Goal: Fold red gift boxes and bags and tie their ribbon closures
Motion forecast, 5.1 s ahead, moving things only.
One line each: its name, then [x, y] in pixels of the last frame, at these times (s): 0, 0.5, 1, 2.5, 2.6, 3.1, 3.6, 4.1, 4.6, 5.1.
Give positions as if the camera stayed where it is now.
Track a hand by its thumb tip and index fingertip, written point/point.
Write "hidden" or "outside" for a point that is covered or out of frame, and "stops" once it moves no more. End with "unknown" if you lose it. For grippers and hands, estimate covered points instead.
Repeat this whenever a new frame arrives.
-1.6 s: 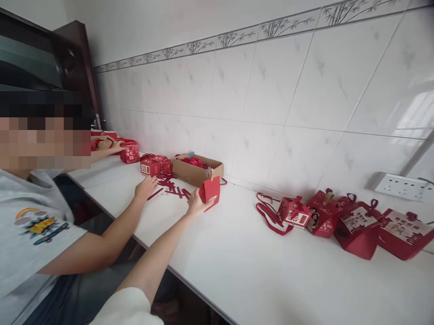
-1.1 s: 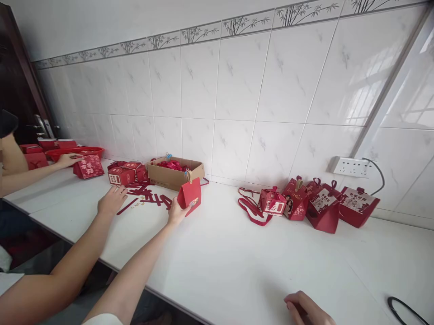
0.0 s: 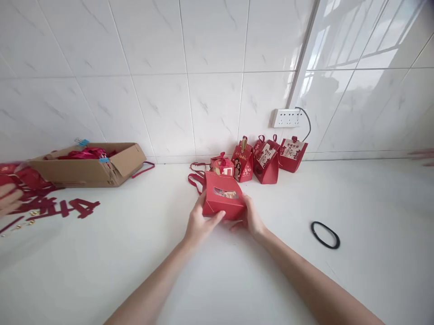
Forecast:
red window gift box with gold loop: [224, 196] [225, 184] [218, 198] [223, 227] [222, 227] [222, 229] stops
left hand: [223, 209]/[211, 188] [222, 215]/[208, 189] [204, 199]/[206, 193] [225, 207]/[224, 212] [224, 205]/[223, 212] [223, 208]/[221, 215] [223, 207]/[224, 206] [223, 207]/[222, 209] stops
right hand: [239, 191]/[226, 197] [234, 206]/[237, 194] [231, 211]/[235, 203] [236, 206]/[221, 206] [234, 205]/[221, 203] [235, 208]/[218, 207] [233, 204]/[224, 198] [225, 203]/[223, 197] [232, 204]/[224, 207] [223, 200]/[222, 201]

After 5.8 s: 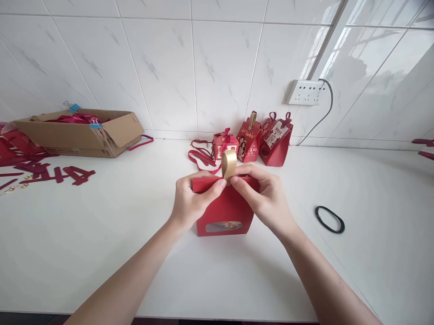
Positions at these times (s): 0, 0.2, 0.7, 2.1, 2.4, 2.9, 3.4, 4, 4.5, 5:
red window gift box with gold loop: [224, 208] [224, 208] [224, 208] [223, 210] [225, 206] [226, 176] [231, 180] [222, 174] [236, 183] [226, 172]
left hand: [224, 180]/[222, 190] [224, 179]/[222, 191] [223, 180]/[223, 191] [202, 196]/[214, 189] [209, 203]/[212, 194] [218, 184]/[213, 178] [216, 187]/[216, 166] [230, 198]/[202, 160] [235, 214]/[222, 168] [230, 201]/[213, 166]
right hand: [232, 176]/[226, 178] [234, 179]/[226, 179] [233, 182]/[226, 181] [235, 184]/[235, 171] [231, 193]/[239, 172] [231, 187]/[233, 171] [245, 171]/[231, 178] [247, 174]/[227, 179] [241, 182]/[236, 184] [243, 178]/[233, 179]

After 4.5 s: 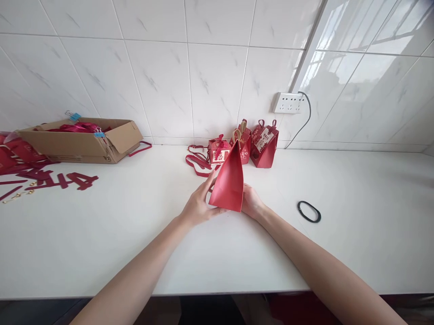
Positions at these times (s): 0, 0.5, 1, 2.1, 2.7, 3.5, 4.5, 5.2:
red window gift box with gold loop: [229, 182] [220, 173] [225, 178] [233, 177] [230, 188] [230, 189] [221, 194] [232, 207]
left hand: [229, 209]/[216, 170] [224, 197]/[209, 168] [210, 180]/[213, 175] [215, 193]/[213, 176] [230, 218]/[225, 177] [228, 219]/[225, 178] [212, 188]/[211, 182] [221, 201]/[221, 191]
right hand: [234, 182]/[230, 184] [235, 178]/[226, 179] [238, 178]/[242, 180] unknown

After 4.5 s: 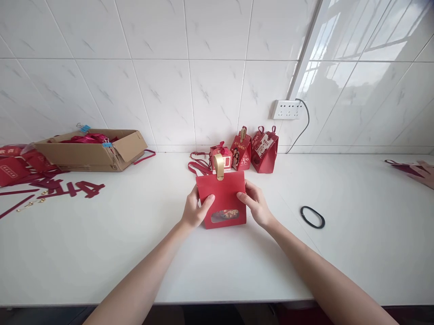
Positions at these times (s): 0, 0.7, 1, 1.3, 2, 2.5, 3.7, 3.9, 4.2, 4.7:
red window gift box with gold loop: [222, 200] [233, 213] stops
left hand: [213, 194]/[213, 188] [222, 207]/[222, 197] [237, 188]/[229, 179] [240, 181]/[234, 182] [234, 184]/[231, 186] [233, 185]/[230, 189] [233, 192]/[229, 192] [232, 190]/[229, 193] [232, 190]/[229, 193] [224, 195]/[225, 197]

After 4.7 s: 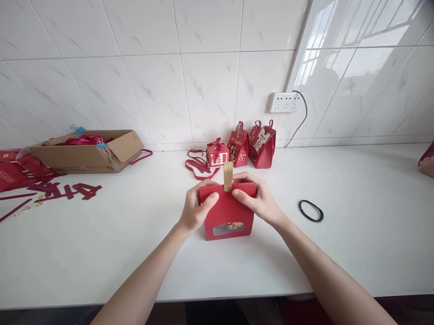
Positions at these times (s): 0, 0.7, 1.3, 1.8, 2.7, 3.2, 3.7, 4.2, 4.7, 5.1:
red window gift box with gold loop: [228, 211] [216, 185] [220, 186] [229, 169] [225, 204] [191, 208] [210, 207] [229, 205] [232, 216] [233, 228]
left hand: [218, 192]/[220, 194] [182, 169]/[199, 169] [225, 196]/[215, 171] [202, 183]/[197, 166] [216, 189]/[220, 189] [190, 180]/[211, 189] unknown
right hand: [232, 191]/[229, 184] [231, 180]/[220, 185] [234, 177]/[221, 182] [237, 181]/[236, 169] [236, 186]/[238, 194] [238, 184]/[228, 196] [231, 188]/[217, 193] [235, 183]/[236, 186] [235, 183]/[237, 191] [232, 184]/[236, 196]

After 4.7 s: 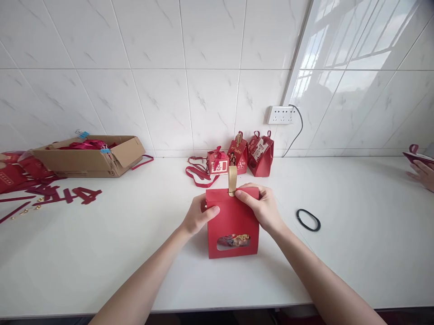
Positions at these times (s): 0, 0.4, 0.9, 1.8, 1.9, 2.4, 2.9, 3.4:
red window gift box with gold loop: [233, 223] [233, 235] [233, 245] [231, 240] stops
right hand: [236, 191]/[237, 198] [233, 191]/[237, 203] [231, 197]/[231, 207] [232, 199]/[234, 209] stops

